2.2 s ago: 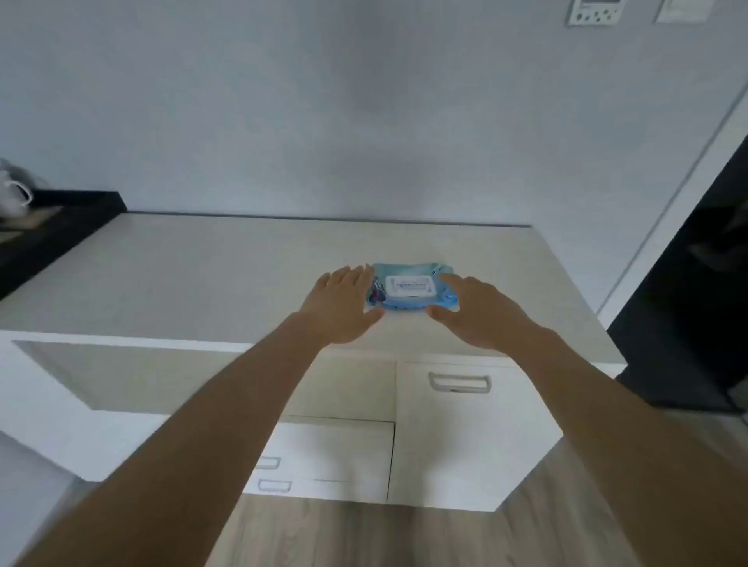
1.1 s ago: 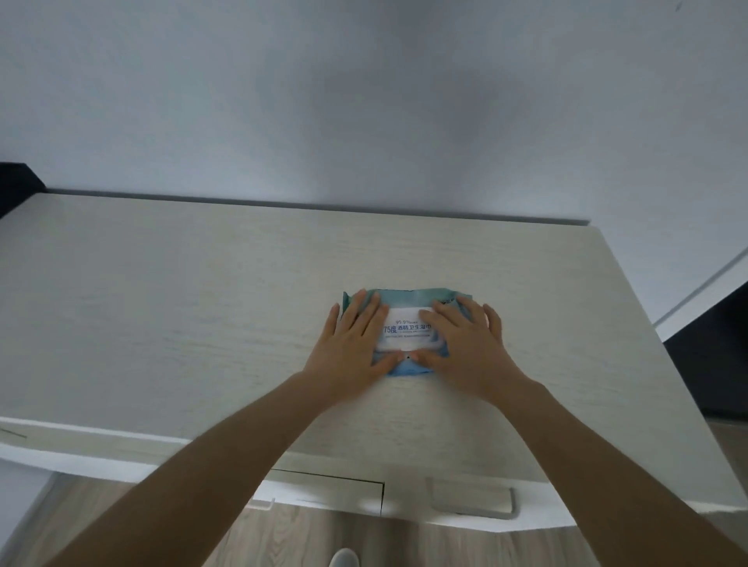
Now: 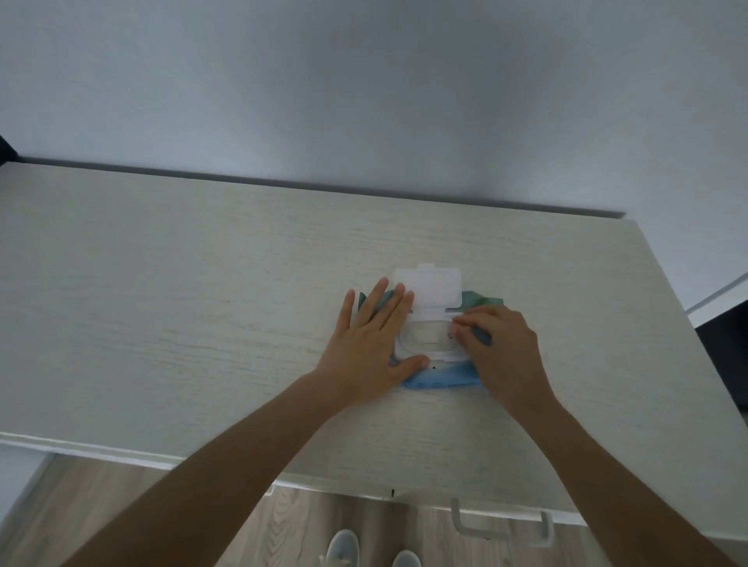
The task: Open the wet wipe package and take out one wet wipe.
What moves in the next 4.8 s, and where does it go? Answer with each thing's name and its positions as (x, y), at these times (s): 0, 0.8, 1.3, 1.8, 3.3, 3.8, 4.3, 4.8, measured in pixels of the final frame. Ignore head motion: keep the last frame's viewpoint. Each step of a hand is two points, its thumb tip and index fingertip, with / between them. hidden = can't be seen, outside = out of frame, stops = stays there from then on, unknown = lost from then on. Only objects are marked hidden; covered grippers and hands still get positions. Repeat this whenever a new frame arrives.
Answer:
white wet wipe: hidden hidden hidden hidden (416, 333) (446, 322) (508, 300) (481, 328)
left hand: (425, 354)/(406, 283) (432, 355)/(402, 282) (404, 329)/(420, 299) (387, 332)/(409, 318) (416, 350)/(409, 320) (416, 348)/(409, 318) (422, 346)/(401, 282) (440, 343)/(437, 295)
right hand: (456, 327)/(455, 321) (437, 319)/(443, 328) (452, 329)/(447, 329) (419, 337)/(421, 332) (430, 325)/(422, 319) (472, 294)/(469, 286) (559, 263)/(556, 261) (517, 316)/(516, 312)

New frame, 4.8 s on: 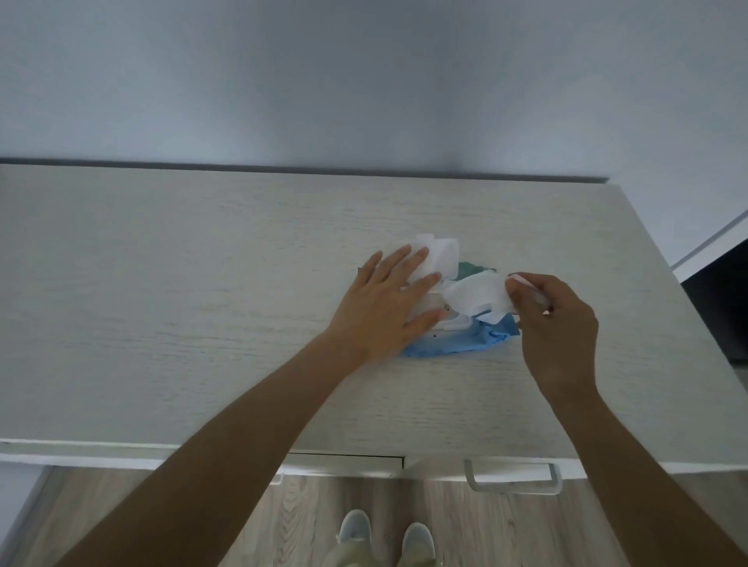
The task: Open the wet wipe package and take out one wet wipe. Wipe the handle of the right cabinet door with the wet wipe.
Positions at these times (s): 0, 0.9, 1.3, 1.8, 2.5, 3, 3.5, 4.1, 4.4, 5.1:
white wet wipe: (482, 295) (582, 321) (570, 377) (560, 377) (568, 372) (562, 367) (509, 401) (561, 485) (561, 487) (546, 501)
left hand: (443, 312)/(435, 268) (466, 334)/(439, 315) (552, 367)/(529, 343) (539, 358)/(537, 347) (570, 379)/(551, 338) (540, 359)/(529, 332) (474, 388)/(467, 373) (417, 490)/(452, 444) (446, 464)/(461, 449) (485, 445)/(452, 431)
right hand: (517, 279)/(514, 276) (624, 303)/(617, 286) (587, 352)/(575, 343) (563, 360)/(573, 365) (567, 379)/(547, 334) (572, 361)/(564, 336) (542, 382)/(532, 356) (585, 488)/(565, 469) (544, 479)/(550, 475) (557, 500)/(560, 496)

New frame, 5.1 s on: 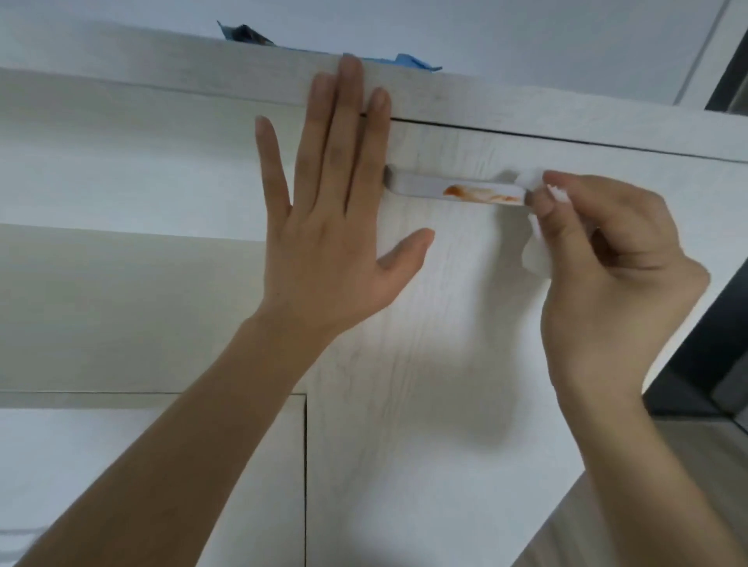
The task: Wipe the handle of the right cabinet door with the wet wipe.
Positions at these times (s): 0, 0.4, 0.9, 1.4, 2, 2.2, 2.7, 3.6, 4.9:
white wet wipe: (538, 222) (518, 211) (523, 215) (519, 222) (552, 209) (493, 214) (543, 206) (460, 206) (445, 201)
left hand: (425, 213)/(358, 94) (425, 205)/(359, 94) (424, 204)/(357, 96) (428, 204)/(360, 98) (427, 206)/(362, 100) (425, 208)/(364, 100) (415, 216)/(360, 105) (399, 221)/(361, 115) (399, 222)/(361, 118)
right hand: (553, 187)/(554, 171) (534, 207)/(538, 175) (539, 206)/(547, 172) (543, 196)/(555, 162) (567, 190)/(580, 154) (515, 203)/(524, 171) (560, 181)/(584, 144) (477, 200)/(484, 163) (464, 180)/(458, 163)

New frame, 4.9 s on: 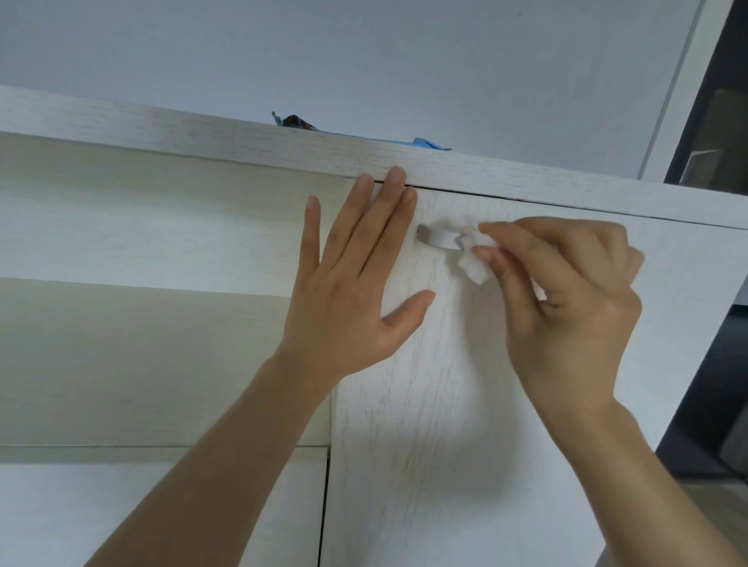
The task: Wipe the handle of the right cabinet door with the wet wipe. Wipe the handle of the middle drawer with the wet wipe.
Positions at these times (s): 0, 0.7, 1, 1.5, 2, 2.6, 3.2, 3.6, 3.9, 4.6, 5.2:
white wet wipe: (473, 254) (473, 248) (468, 247) (463, 240) (462, 245) (443, 247) (532, 253) (471, 250) (472, 181) outside outside
left hand: (426, 273)/(396, 187) (427, 274)/(394, 188) (425, 275)/(396, 187) (428, 278)/(396, 187) (428, 275)/(396, 187) (426, 270)/(397, 187) (424, 273)/(394, 187) (421, 275)/(391, 193) (389, 260)/(393, 179) outside unknown
right hand: (490, 237)/(483, 223) (486, 235)/(480, 218) (487, 236)/(486, 219) (481, 252)/(472, 220) (487, 231)/(474, 213) (462, 233)/(449, 217) (544, 239)/(535, 222) (486, 229)/(474, 220) (488, 160)/(479, 154) outside outside

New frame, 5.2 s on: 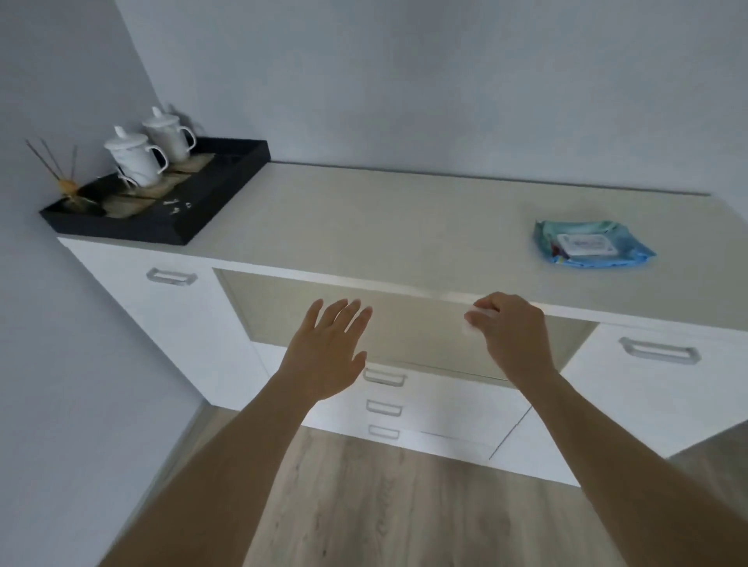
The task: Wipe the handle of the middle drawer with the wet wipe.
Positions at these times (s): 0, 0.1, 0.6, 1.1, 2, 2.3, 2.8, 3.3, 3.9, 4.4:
white wet wipe: (472, 319) (457, 334) (427, 351) (414, 376) (401, 386) (396, 385) (393, 383) (387, 382) (386, 382) (394, 384)
left hand: (368, 344)/(370, 296) (358, 344)/(362, 300) (367, 360)/(371, 321) (366, 382)/(371, 347) (374, 371)/(364, 353) stops
right hand: (471, 314)/(471, 310) (456, 325)/(456, 321) (430, 345)/(428, 345) (411, 373)/(411, 371) (402, 388)/(401, 385) (397, 389)/(399, 384) (396, 388)/(396, 383) (391, 387)/(393, 380) (386, 386)/(390, 379) (395, 388)/(398, 382)

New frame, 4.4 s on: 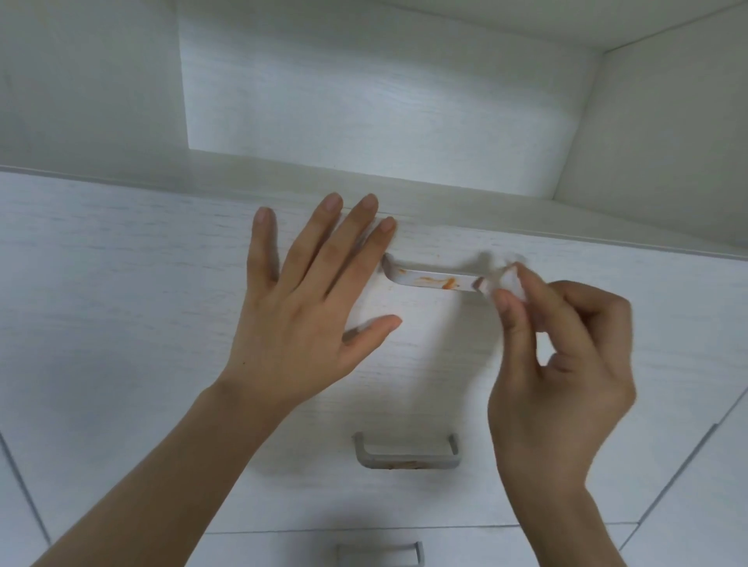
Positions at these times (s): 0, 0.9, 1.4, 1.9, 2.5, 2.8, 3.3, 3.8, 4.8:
white wet wipe: (504, 279) (472, 281) (467, 277) (465, 277) (433, 277) (426, 279) (427, 282) (409, 280) (384, 266)
left hand: (395, 298)/(372, 212) (391, 299)/(371, 213) (378, 303)/(356, 215) (379, 304)/(357, 216) (379, 303)/(357, 217) (376, 302)/(357, 217) (375, 304)/(358, 217) (371, 302)/(347, 215) (365, 302)/(339, 216)
right hand: (509, 294)/(520, 264) (465, 289)/(480, 267) (462, 289)/(478, 260) (467, 282)/(488, 248) (446, 295)/(455, 267) (442, 290)/(446, 265) (440, 295)/(449, 270) (430, 296)/(432, 270) (403, 276)/(394, 256)

